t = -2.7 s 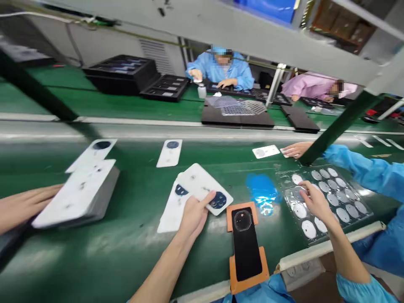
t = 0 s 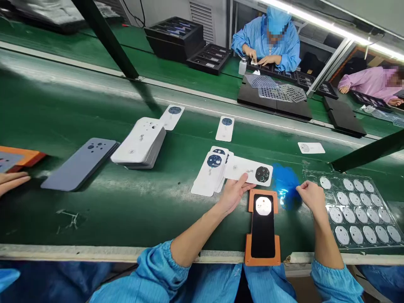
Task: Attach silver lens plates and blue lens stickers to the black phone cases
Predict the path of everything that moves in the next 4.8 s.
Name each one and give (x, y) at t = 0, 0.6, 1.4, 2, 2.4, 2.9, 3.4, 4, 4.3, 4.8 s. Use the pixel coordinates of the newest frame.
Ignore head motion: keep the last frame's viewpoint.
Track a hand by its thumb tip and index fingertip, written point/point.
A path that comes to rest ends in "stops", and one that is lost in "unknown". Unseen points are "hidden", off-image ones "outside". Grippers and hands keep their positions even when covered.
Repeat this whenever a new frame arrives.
phone back cover, white inside and gray outside: (248, 171) (272, 226) (266, 229) (274, 231) (310, 213) (312, 139) (305, 141) stops
phone back cover, white inside and gray outside: (225, 128) (225, 128) (225, 128) (225, 128) (225, 128) (225, 128) (254, 134) (265, 168) (247, 165) (237, 168)
round silver lens plate: (263, 205) hidden hidden hidden hidden (316, 141) hidden hidden hidden (293, 146)
round silver lens plate: (325, 183) (325, 183) (325, 183) (325, 183) (325, 183) (325, 183) (325, 185) (324, 187) (309, 192) (266, 206)
round blue adhesive backing film: (297, 190) (288, 202) (288, 202) (288, 202) hidden hidden hidden hidden hidden hidden
round blue adhesive backing film: (227, 121) (227, 121) (227, 121) (227, 121) (227, 121) (227, 121) (254, 127) (264, 178) (256, 175) (243, 181)
left hand: (250, 174)/(254, 175) (261, 222)/(270, 215) (254, 228)/(260, 213) (256, 223)/(266, 206) (290, 211)/(282, 216) (269, 147)/(264, 141) (259, 144)/(247, 127) (267, 155)/(257, 156) (254, 173)/(248, 169) (244, 171)/(241, 170)
right hand: (302, 187)/(303, 191) (282, 224)/(270, 214) (279, 230)/(266, 211) (285, 230)/(274, 218) (308, 217)/(305, 205) (290, 151)/(290, 151) (318, 178)/(319, 175) (323, 187)/(328, 184) (333, 182)/(332, 177) (272, 219)/(261, 210)

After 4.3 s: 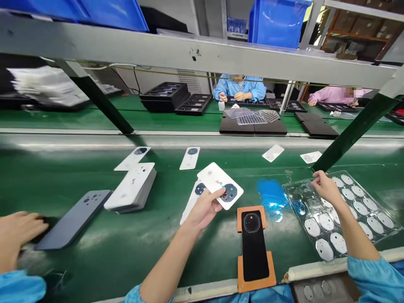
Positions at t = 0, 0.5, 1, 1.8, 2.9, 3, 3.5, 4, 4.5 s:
phone back cover, white inside and gray outside: (220, 185) (209, 189) (204, 189) (218, 191) (238, 203) (231, 196) (243, 205) (229, 193) (257, 240)
round silver lens plate: (294, 198) (249, 221) (250, 222) (246, 220) (243, 221) (243, 221) (243, 221) (243, 221) hidden
round blue adhesive backing film: (229, 192) (217, 200) (213, 198) (228, 200) (245, 194) (241, 197) (260, 199) (275, 200) (276, 213)
left hand: (229, 191)/(227, 189) (223, 191)/(223, 191) (221, 189)/(223, 192) (232, 197)/(235, 200) (239, 207)/(247, 200) (233, 200)/(244, 199) (243, 213)/(247, 196) (227, 194)/(238, 196) (244, 236)/(254, 224)
right hand: (315, 183)/(313, 179) (258, 233)/(245, 226) (260, 234)/(247, 231) (250, 231)/(242, 227) (251, 200)/(251, 203) (261, 198)/(260, 200) (247, 201)/(246, 202) (279, 194)/(280, 197) (270, 229)/(258, 219)

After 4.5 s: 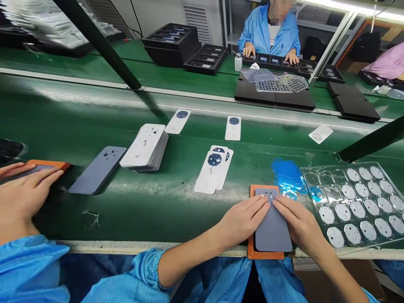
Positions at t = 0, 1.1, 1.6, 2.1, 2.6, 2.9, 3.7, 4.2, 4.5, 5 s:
phone back cover, white inside and gray outside: (272, 221) (267, 226) (267, 223) (307, 203) (299, 194) (307, 148) (311, 135) stops
phone back cover, white inside and gray outside: (233, 127) (233, 127) (233, 127) (233, 127) (233, 127) (233, 127) (253, 128) (264, 129) (291, 205) (254, 162)
round silver lens plate: hidden hidden hidden hidden hidden (290, 152) (303, 134) stops
round blue adhesive backing film: (234, 120) (234, 120) (234, 120) (234, 120) (234, 120) (234, 120) (253, 120) (263, 115) (283, 206) (258, 178)
left hand: (259, 215)/(271, 206) (255, 223)/(260, 208) (255, 228)/(262, 208) (281, 209)/(275, 213) (276, 199)/(271, 202) (261, 180)/(259, 178) (264, 194)/(261, 189) (266, 191)/(263, 186) (270, 192)/(273, 180) (255, 166)/(251, 159)
right hand: (287, 213)/(275, 201) (280, 226)/(269, 209) (281, 224)/(267, 209) (304, 212)/(300, 202) (284, 205)/(284, 195) (290, 157)/(290, 152) (248, 134)/(262, 126) (269, 131)/(269, 132) (291, 194)/(284, 194) (317, 196)/(312, 196)

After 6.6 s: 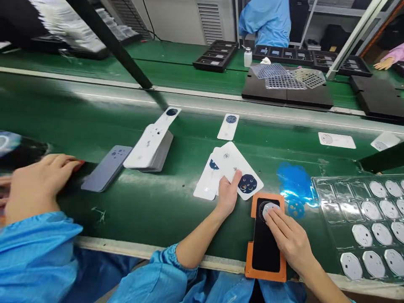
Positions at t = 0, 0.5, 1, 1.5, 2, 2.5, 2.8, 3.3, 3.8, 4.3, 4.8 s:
phone back cover, white inside and gray outside: (237, 170) (242, 170) (250, 177) (270, 199) (276, 208) (241, 179) (269, 246) (268, 242) (267, 239) (268, 239) (303, 210)
round silver lens plate: (270, 211) (267, 210) (267, 213) (267, 213) (267, 213) (267, 213) hidden hidden hidden hidden (285, 209)
round blue adhesive backing film: (247, 183) (252, 182) (265, 188) (279, 191) (291, 194) (303, 197) (296, 208) (296, 208) (296, 208) (296, 208) hidden
left hand: (240, 170)/(243, 167) (245, 172)/(248, 175) (261, 181)/(259, 181) (280, 200)/(284, 192) (290, 208)/(291, 193) (248, 184)/(254, 182) (263, 229)/(275, 221) (256, 225)/(266, 213) (256, 233)/(262, 217) (255, 244)/(267, 212) (287, 206)/(283, 198)
right hand: (275, 224)/(263, 214) (268, 223)/(258, 215) (277, 210)/(269, 202) (299, 196)/(291, 193) (300, 198)/(292, 195) (313, 196)/(316, 205) (293, 231)/(283, 218) (284, 226)/(274, 215) (281, 239)/(271, 216) (286, 242)/(274, 227) (308, 213)/(304, 207)

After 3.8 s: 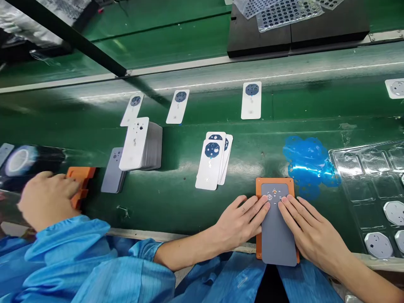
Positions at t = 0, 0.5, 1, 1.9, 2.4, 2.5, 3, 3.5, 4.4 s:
phone back cover, white inside and gray outside: (278, 223) (278, 222) (319, 187) (347, 202) (346, 92) stops
phone back cover, white inside and gray outside: (251, 100) (251, 100) (251, 100) (251, 100) (251, 100) (251, 100) (267, 93) hidden hidden
round silver lens plate: hidden hidden (297, 188) (317, 129) (330, 92) stops
round blue adhesive backing film: (252, 89) (252, 89) (252, 89) (252, 89) (252, 89) (252, 89) (268, 77) hidden hidden
left hand: (263, 222)/(269, 205) (261, 234)/(273, 202) (297, 190)/(294, 180) (324, 204)/(314, 202) (287, 218)/(288, 181) (286, 213)/(285, 180) (283, 176)/(277, 163) (262, 168)/(276, 169) unknown
right hand: (292, 226)/(279, 204) (298, 231)/(282, 218) (326, 198)/(320, 188) (335, 207)/(331, 203) (299, 121)/(301, 122) (287, 119)/(290, 117) (264, 111)/(288, 83) (317, 187)/(299, 177) (402, 162)/outside

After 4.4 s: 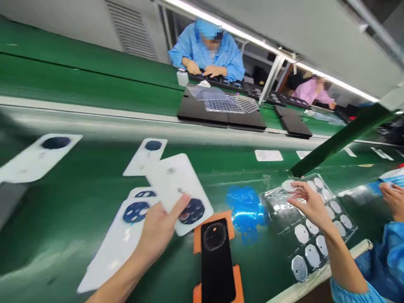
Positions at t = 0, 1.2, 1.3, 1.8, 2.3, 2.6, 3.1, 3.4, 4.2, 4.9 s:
phone back cover, white inside and gray outside: hidden (176, 209) (183, 207) (192, 226) (207, 228) (208, 229) (202, 218) (171, 198) (222, 266) (218, 263)
round silver lens plate: (290, 185) (207, 241) (207, 241) (207, 241) (207, 241) (207, 241) (207, 241) (207, 241) hidden hidden
round blue adhesive backing film: hidden (190, 225) (198, 218) hidden hidden hidden hidden (247, 214) hidden hidden
right hand: (292, 196)/(292, 187) (221, 224)/(215, 220) (218, 219)/(215, 215) (222, 211)/(220, 213) (225, 213)/(218, 212) (226, 215)/(218, 212) (225, 209)/(224, 214) (255, 205)/(257, 209) (240, 248)/(225, 244) (233, 244)/(222, 242)

